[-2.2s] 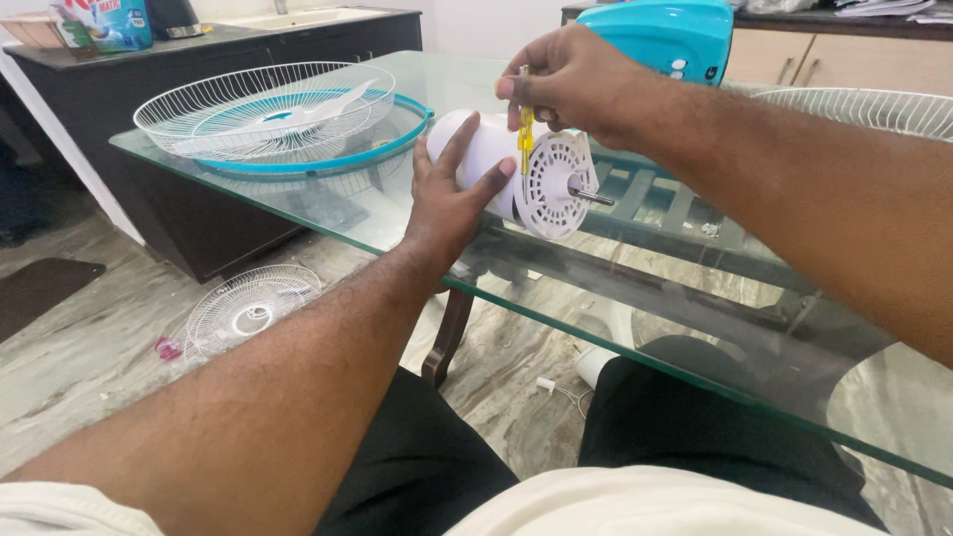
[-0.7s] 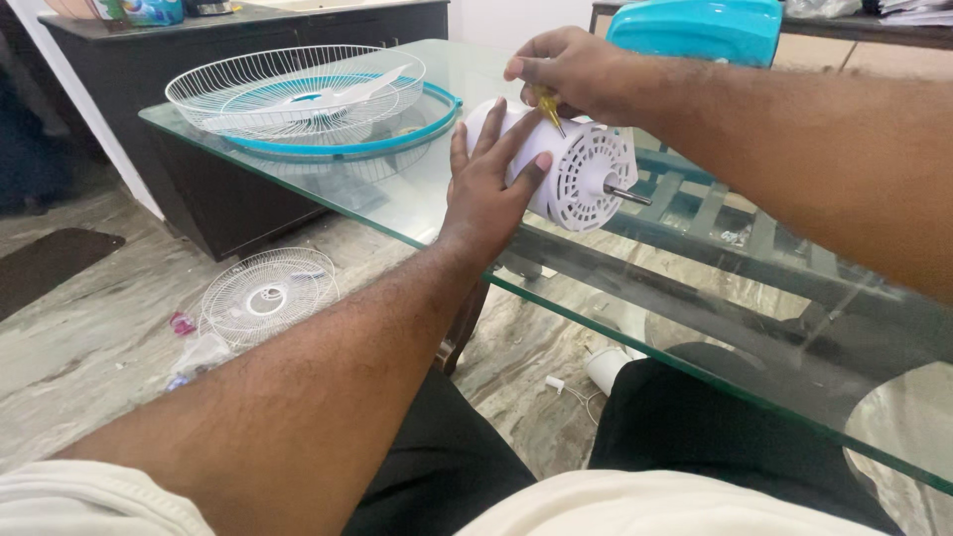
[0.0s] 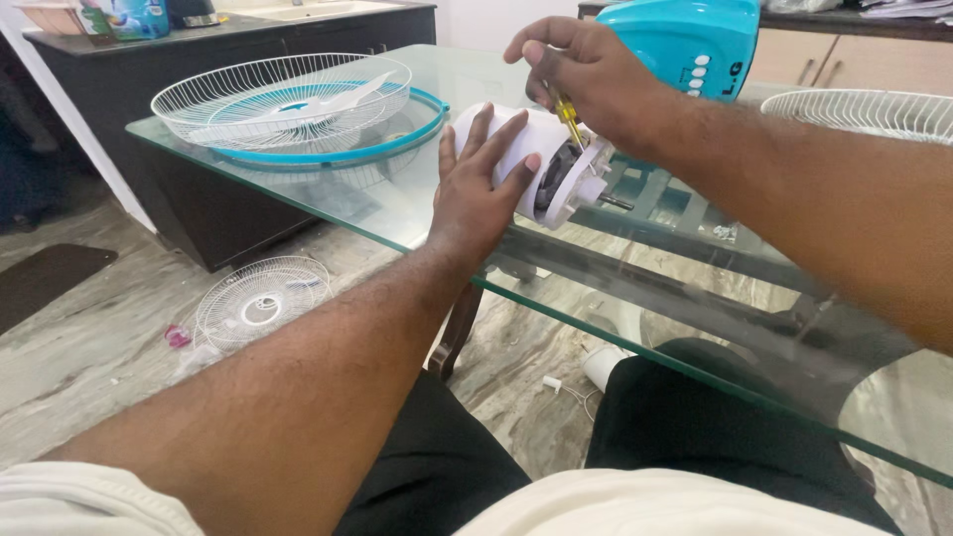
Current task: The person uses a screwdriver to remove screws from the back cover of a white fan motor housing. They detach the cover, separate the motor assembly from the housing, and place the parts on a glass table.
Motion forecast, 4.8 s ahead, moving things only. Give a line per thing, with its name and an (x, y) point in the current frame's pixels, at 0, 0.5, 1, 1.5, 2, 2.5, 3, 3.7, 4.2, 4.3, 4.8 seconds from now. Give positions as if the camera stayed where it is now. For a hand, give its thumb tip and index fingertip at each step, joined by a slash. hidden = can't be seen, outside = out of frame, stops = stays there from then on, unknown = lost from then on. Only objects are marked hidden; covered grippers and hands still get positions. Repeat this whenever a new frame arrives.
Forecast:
yellow screwdriver: (566, 113) (648, 115) (663, 120) (728, 151) (692, 233) (694, 238) (706, 245) (754, 233) (790, 218) (794, 208) (904, 139)
round white perforated motor cover: (576, 183) (594, 188) (602, 186) (607, 185) (604, 184) (611, 189) (625, 223) (665, 197) (663, 197) (666, 196) (831, 193)
left hand: (539, 162)/(525, 118) (543, 167)/(523, 120) (558, 175)/(524, 119) (563, 194)/(523, 118) (557, 194)/(524, 119) (563, 203)/(522, 118) (564, 200)/(520, 120) stops
right hand: (532, 50)/(514, 64) (664, 50)/(641, 66) (700, 70)/(680, 74) (720, 88)/(701, 93) (641, 178)/(636, 186) (660, 170)/(653, 184) (646, 202)/(632, 198) (709, 175)/(683, 180) (708, 171)/(714, 171) (713, 175)/(720, 166) (866, 189)/(871, 170)

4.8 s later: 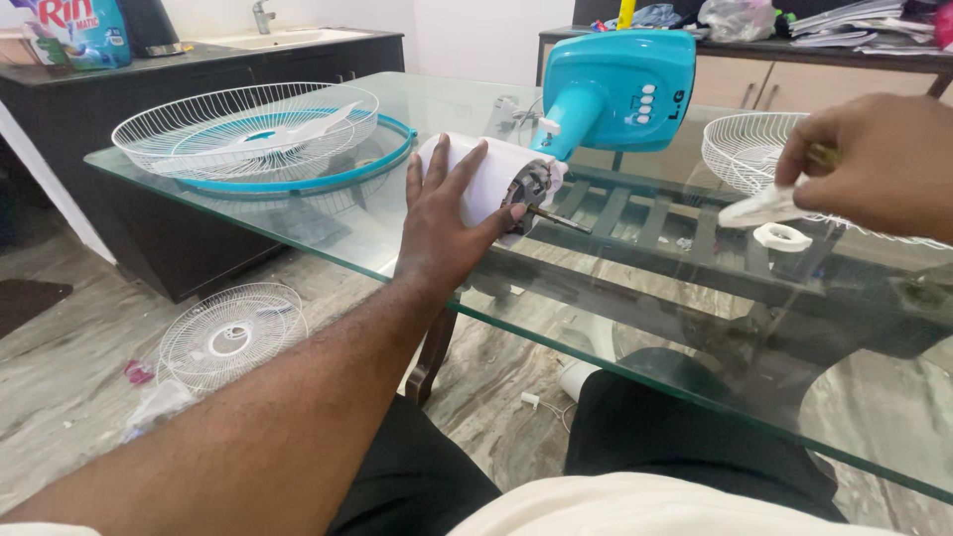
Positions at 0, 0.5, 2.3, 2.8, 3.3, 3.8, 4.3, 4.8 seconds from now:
yellow screwdriver: (822, 155) (847, 219) hidden hidden hidden (638, 244) (627, 264) (636, 269)
round white perforated motor cover: (762, 205) (740, 255) hidden outside outside hidden hidden hidden
left hand: (523, 215)/(483, 146) (524, 214)/(483, 147) (523, 216)/(482, 149) (524, 214)/(483, 148) (520, 203)/(481, 149) (517, 212)/(430, 140) (520, 209)/(435, 140) (517, 208)/(421, 142)
right hand: (795, 201)/(798, 183) (788, 267)/(808, 234) unknown

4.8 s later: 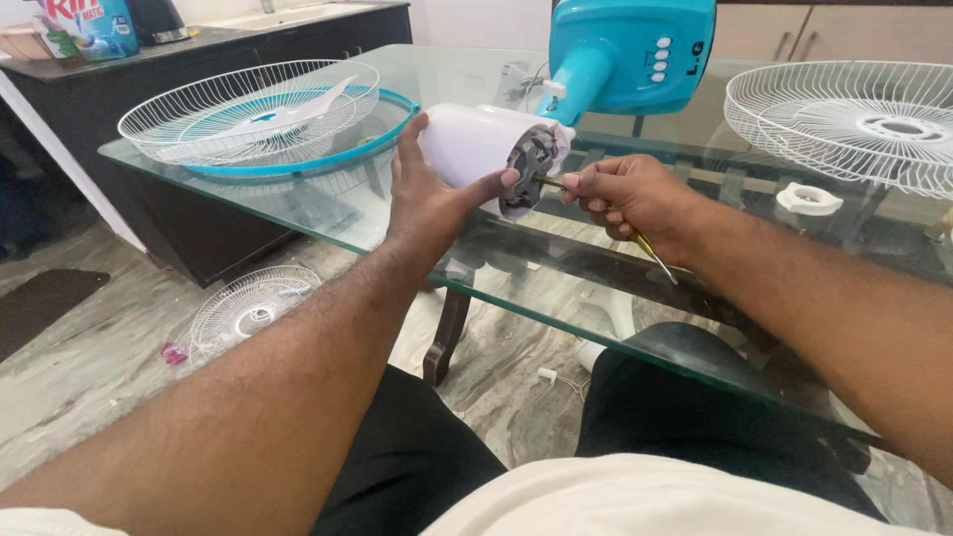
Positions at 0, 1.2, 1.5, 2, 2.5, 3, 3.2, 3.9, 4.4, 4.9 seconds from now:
yellow screwdriver: (642, 241) (642, 240) (641, 242) (640, 242) (626, 230) (612, 238) stops
left hand: (516, 181)/(417, 116) (515, 180)/(405, 108) (517, 190)/(416, 110) (522, 190)/(421, 110) (524, 196)/(410, 111) (524, 197)/(415, 107) (526, 197)/(419, 106) (528, 199)/(425, 106) (526, 197)/(428, 106) (521, 194)/(422, 110)
right hand: (569, 182)/(572, 199) (571, 182)/(572, 198) (572, 182)/(574, 199) (570, 181)/(574, 198) (555, 190)/(555, 201) (547, 179)/(552, 202) (549, 176)/(554, 198) stops

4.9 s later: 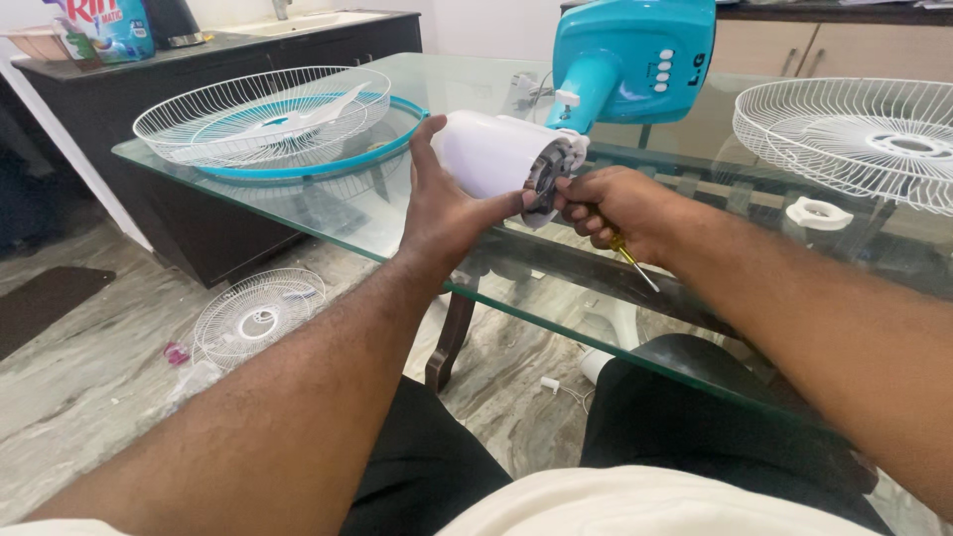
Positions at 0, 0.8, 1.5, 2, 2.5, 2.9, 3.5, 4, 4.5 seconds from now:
yellow screwdriver: (619, 246) (630, 245) stops
white cylindrical motor housing: (493, 156) (503, 166) (507, 171) (512, 168) (499, 168) (496, 167) (498, 162) (491, 160) (436, 145)
grey fan motor assembly on teal stand: (548, 176) (568, 173) (573, 176) (579, 178) (568, 179) (563, 178) (568, 175) (566, 175) (534, 176)
left hand: (533, 200)/(436, 115) (480, 173)/(437, 139) (437, 108)/(452, 153) (483, 100)/(486, 153) (462, 113)/(465, 142) (446, 116)/(447, 129) (454, 146)/(453, 128) (457, 151)/(441, 123) (386, 120)/(377, 133)

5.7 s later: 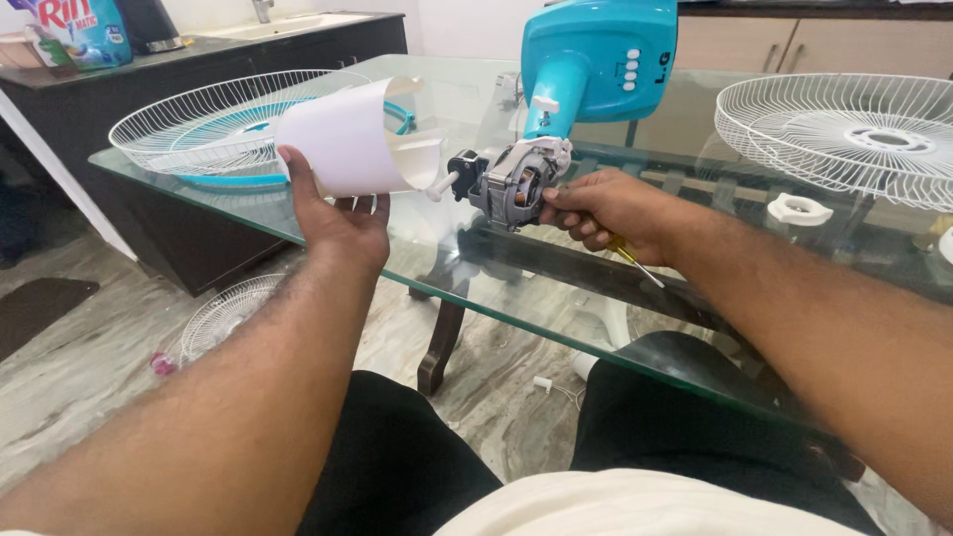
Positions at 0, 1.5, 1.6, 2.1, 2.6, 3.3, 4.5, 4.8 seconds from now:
yellow screwdriver: (621, 249) (664, 248) (668, 247) (733, 222) (654, 198) (886, 164) (755, 154) (776, 164)
white cylindrical motor housing: (350, 141) (366, 95) (379, 93) (442, 97) (503, 87) (865, 84) (817, 87) (816, 85)
left hand: (280, 151)/(314, 168) (350, 126)/(351, 160) (368, 121)/(377, 154) (432, 131)/(388, 130) (490, 151)/(410, 91) (511, 177)/(471, 150) (486, 157)/(464, 150) (488, 158)/(464, 151)
right hand: (552, 195)/(548, 220) (568, 234)/(580, 230) (574, 239)/(582, 232) (623, 162)/(639, 156) (578, 129)/(581, 124) (914, 50)/(897, 79) (793, 96)/(791, 109) (789, 92)/(788, 100)

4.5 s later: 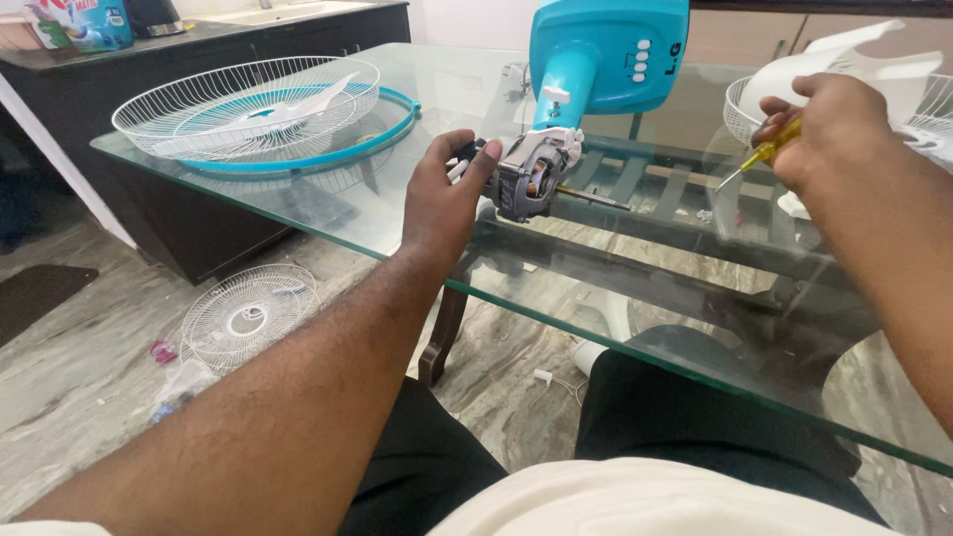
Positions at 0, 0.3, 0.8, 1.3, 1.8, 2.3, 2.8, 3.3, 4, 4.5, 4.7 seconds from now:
yellow screwdriver: (765, 150) (786, 161) (807, 152) (675, 183) (643, 205) (657, 224) (663, 223) (659, 221) (651, 217) (649, 196) (653, 178)
white cylindrical motor housing: (834, 82) (833, 80) (926, 92) (928, 144) stops
left hand: (495, 147)/(471, 139) (497, 148)/(472, 140) (505, 154)/(472, 140) (543, 185)/(467, 135) (537, 188)/(467, 138) (517, 184)/(451, 132) (518, 186)/(455, 137) (529, 184)/(463, 152) (532, 184)/(470, 161) (537, 191)/(478, 160) (540, 194)/(480, 159)
right hand: (807, 91)/(803, 104) (803, 87)/(801, 96) (851, 91)/(843, 101) (698, 145)/(690, 133) (648, 164)/(638, 164) (618, 177)/(607, 191) (628, 172)/(612, 190) (626, 173)/(610, 188) (618, 169)/(602, 184) (648, 149)/(624, 164) (672, 146)/(645, 160)

